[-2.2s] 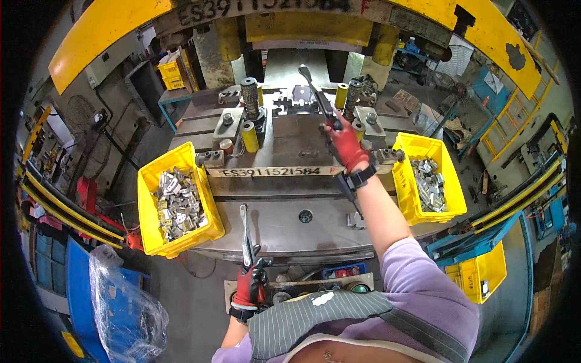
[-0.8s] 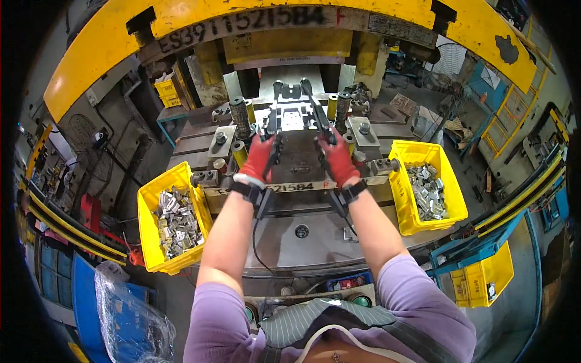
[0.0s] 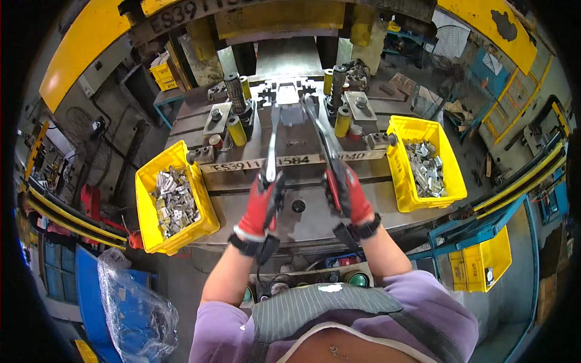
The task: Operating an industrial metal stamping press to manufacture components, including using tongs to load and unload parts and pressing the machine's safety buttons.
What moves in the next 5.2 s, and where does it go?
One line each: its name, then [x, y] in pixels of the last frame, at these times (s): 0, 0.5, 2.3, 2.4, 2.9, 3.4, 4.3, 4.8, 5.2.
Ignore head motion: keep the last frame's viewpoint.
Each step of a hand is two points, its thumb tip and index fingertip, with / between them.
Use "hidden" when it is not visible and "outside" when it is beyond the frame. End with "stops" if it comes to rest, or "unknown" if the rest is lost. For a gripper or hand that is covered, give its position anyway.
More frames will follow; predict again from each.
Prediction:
metal tongs with red handles: [272, 150] [281, 230] [239, 230] [232, 227] [196, 223] [192, 290] [214, 284] [216, 283] [200, 264]
metal tongs with red handles: [322, 141] [328, 221] [299, 105] [294, 106] [303, 104] [388, 245] [371, 264] [376, 269] [362, 213]
stack of flat metal blanks: [291, 114] [298, 205] hidden hidden hidden [354, 209] stops
flat metal blank: [347, 209] [347, 209] [289, 90] [283, 92] [292, 91] [289, 95] stops
left hand: [278, 179]/[280, 178] [282, 251]/[283, 253] [254, 257]/[248, 243] [247, 257]/[241, 244] [219, 261]/[212, 250] [215, 300]/[207, 296] [227, 292]/[223, 292] [234, 289]/[230, 292] [223, 284]/[228, 284]
right hand: [341, 167]/[328, 171] [344, 232]/[333, 241] [295, 126]/[308, 112] [292, 128]/[305, 119] [311, 114]/[306, 116] [380, 281]/[385, 274] [359, 278]/[361, 277] [368, 287]/[369, 284] [364, 257]/[373, 232]

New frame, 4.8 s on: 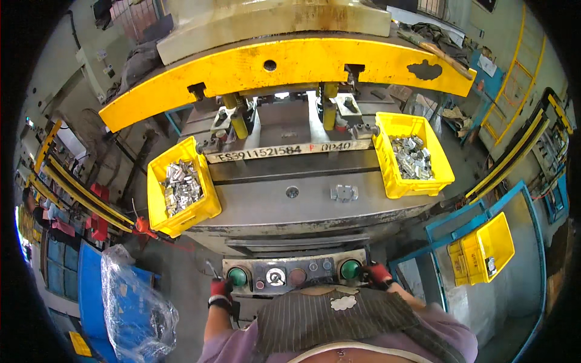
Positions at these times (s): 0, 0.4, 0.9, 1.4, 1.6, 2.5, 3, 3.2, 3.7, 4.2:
metal tongs with red handles: [213, 271] [198, 244] [234, 199] [264, 107] [273, 105] [177, 216] [225, 208] [246, 210] [244, 213] [242, 216]
metal tongs with red handles: [369, 257] [347, 192] [294, 93] [349, 131] [393, 160] [400, 181] [363, 207] [360, 213] [301, 100] [291, 100]
flat metal blank: hidden hidden hidden hidden hidden hidden [341, 190] [344, 190] [288, 82] [283, 92]
small stamped metal bracket: hidden hidden [281, 80] [335, 100] [384, 129] hidden hidden hidden hidden hidden
small stamped metal bracket: hidden hidden hidden [273, 90] [285, 89] [167, 190] hidden hidden hidden hidden
left hand: [230, 278]/[227, 281] [219, 264]/[223, 266] [240, 232]/[233, 219] [265, 120]/[263, 109] [274, 114]/[276, 112] [190, 239]/[188, 235] [233, 237]/[233, 237] [247, 240]/[243, 228] [245, 242]/[237, 228] [246, 244]/[238, 231]
right hand: [362, 275]/[362, 272] [351, 234]/[359, 211] [291, 113]/[300, 107] [350, 161]/[354, 152] [392, 193]/[396, 188] [394, 204]/[393, 200] [367, 239]/[372, 232] [364, 244]/[369, 235] [305, 127]/[314, 111] [290, 113]/[296, 113]

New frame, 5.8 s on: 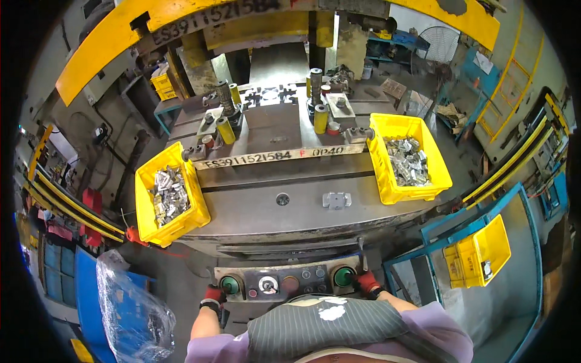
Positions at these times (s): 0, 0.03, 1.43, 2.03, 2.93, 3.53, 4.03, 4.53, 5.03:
metal tongs with red handles: [210, 278] [209, 280] [242, 240] [253, 163] [262, 110] [178, 224] [237, 218] [262, 218] [239, 233]
metal tongs with red handles: [362, 254] [360, 254] [292, 101] [294, 86] [431, 190] [395, 193] [351, 219] [300, 115] [289, 103]
flat metal blank: hidden hidden hidden hidden hidden hidden [339, 198] [287, 92] [278, 92]
small stamped metal bracket: hidden hidden [283, 91] [281, 67] [436, 157] hidden hidden hidden hidden
small stamped metal bracket: hidden hidden [272, 93] [272, 93] [282, 80] [171, 201] hidden hidden hidden
left hand: [227, 291]/[221, 291] [225, 294]/[219, 293] [249, 270]/[238, 257] [253, 198]/[245, 180] [259, 137]/[259, 134] [187, 246]/[178, 235] [239, 245]/[239, 243] [259, 247]/[254, 234] [241, 257]/[235, 245]
right hand: [351, 274]/[357, 268] [349, 272]/[355, 268] [294, 124]/[305, 113] [293, 107]/[303, 100] [421, 213]/[420, 215] [389, 217]/[385, 215] [351, 251]/[359, 242] [300, 146]/[311, 130] [285, 123]/[291, 125]

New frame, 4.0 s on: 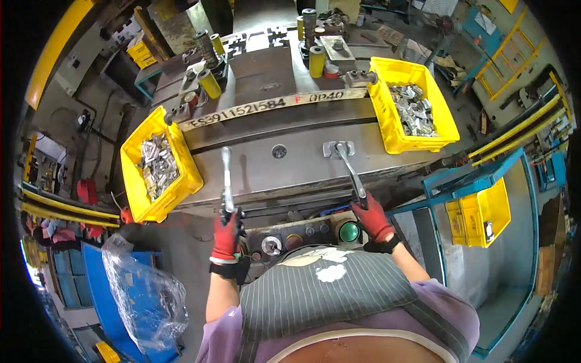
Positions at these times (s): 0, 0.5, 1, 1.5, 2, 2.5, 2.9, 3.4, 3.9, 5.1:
metal tongs with red handles: [227, 181] [254, 178] [231, 197] [199, 192] [202, 248] [213, 240] [212, 240] [203, 252] [247, 187] [246, 127]
metal tongs with red handles: [351, 172] [289, 58] [274, 48] [280, 48] [365, 215] [354, 206] [354, 205] [366, 212] [279, 44] [428, 155]
flat metal blank: [338, 149] [271, 34] [261, 38] [258, 40] [258, 40] [258, 40] [258, 40] [258, 40] hidden hidden
small stamped metal bracket: hidden hidden hidden hidden hidden hidden hidden hidden [269, 32] [430, 128]
small stamped metal bracket: hidden hidden hidden hidden hidden hidden hidden hidden [259, 38] [252, 84]
left hand: [233, 211]/[233, 209] [255, 210]/[248, 196] [237, 224]/[229, 211] [217, 225]/[205, 214] [220, 259]/[211, 257] [229, 249]/[220, 249] [229, 248]/[222, 247] [221, 262]/[216, 259] [254, 222]/[240, 203] [249, 169]/[239, 146]
right hand: [354, 206]/[361, 196] [292, 93]/[303, 75] [271, 70]/[278, 72] [290, 68]/[283, 76] [362, 238]/[368, 224] [352, 229]/[359, 213] [352, 228]/[361, 212] [372, 238]/[376, 227] [278, 68]/[284, 52] [420, 176]/[420, 177]

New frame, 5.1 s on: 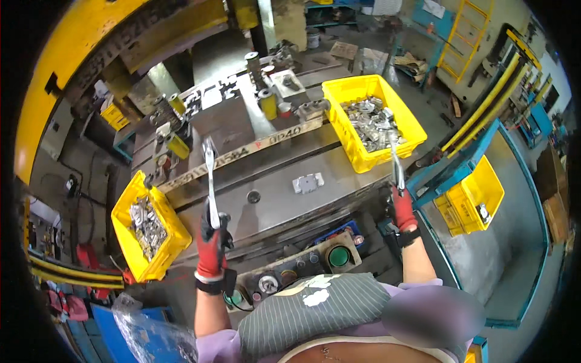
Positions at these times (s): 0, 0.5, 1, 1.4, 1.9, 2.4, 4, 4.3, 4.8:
metal tongs with red handles: [212, 186] [163, 264] [231, 235] [227, 240] [222, 244] [227, 240] [210, 293] [211, 291] [206, 298]
metal tongs with red handles: [397, 163] [351, 169] [328, 201] [297, 169] [220, 98] [216, 106] [336, 228] [338, 228] [355, 228]
flat metal blank: hidden hidden [302, 188] [263, 144] [198, 95] [190, 101] [205, 102] stops
small stamped metal bracket: [208, 145] [144, 247] hidden hidden hidden hidden hidden hidden hidden
left hand: [223, 224]/[210, 204] [183, 282]/[178, 277] [238, 266]/[230, 256] [237, 268]/[227, 255] [234, 271]/[220, 258] [238, 268]/[224, 256] [232, 297]/[225, 296] [231, 295]/[225, 296] [222, 300]/[217, 300]
right hand: [393, 186]/[394, 187] [356, 205]/[358, 198] [339, 229]/[341, 221] [307, 207]/[308, 188] [222, 121]/[231, 113] [227, 103]/[227, 116] [343, 250]/[352, 230] [343, 249]/[351, 230] [363, 252]/[369, 237]

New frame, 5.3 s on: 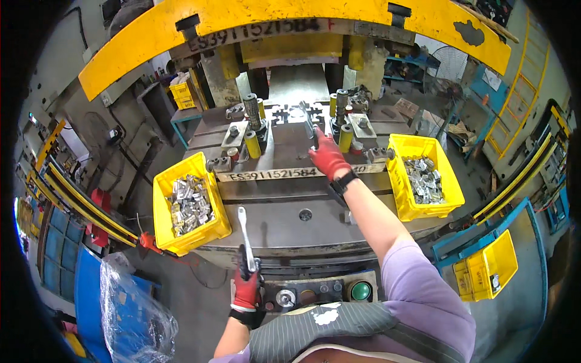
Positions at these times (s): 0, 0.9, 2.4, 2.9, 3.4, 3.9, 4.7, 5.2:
metal tongs with red handles: [246, 240] [273, 123] [262, 233] [262, 231] [256, 240] [269, 239] [201, 289] [225, 283]
metal tongs with red handles: [309, 123] [386, 193] [367, 235] [317, 131] [304, 119] [306, 127] [367, 273] [362, 269]
flat metal blank: hidden hidden [354, 215] [302, 109] [292, 111] stops
small stamped metal bracket: [302, 111] [376, 163] hidden hidden hidden hidden hidden hidden
small stamped metal bracket: [292, 113] [277, 109] hidden hidden hidden hidden hidden hidden
left hand: [256, 270]/[243, 254] [270, 136]/[270, 132] [263, 264]/[259, 253] [265, 259]/[255, 240] [258, 266]/[249, 249] [269, 267]/[262, 251] [223, 300]/[213, 295] [240, 296]/[232, 291]
right hand: [311, 151]/[318, 129] [386, 228]/[389, 218] [371, 263]/[373, 258] [316, 158]/[323, 143] [304, 135]/[314, 127] [315, 126]/[311, 134] [376, 285]/[380, 273] [360, 291]/[376, 273]

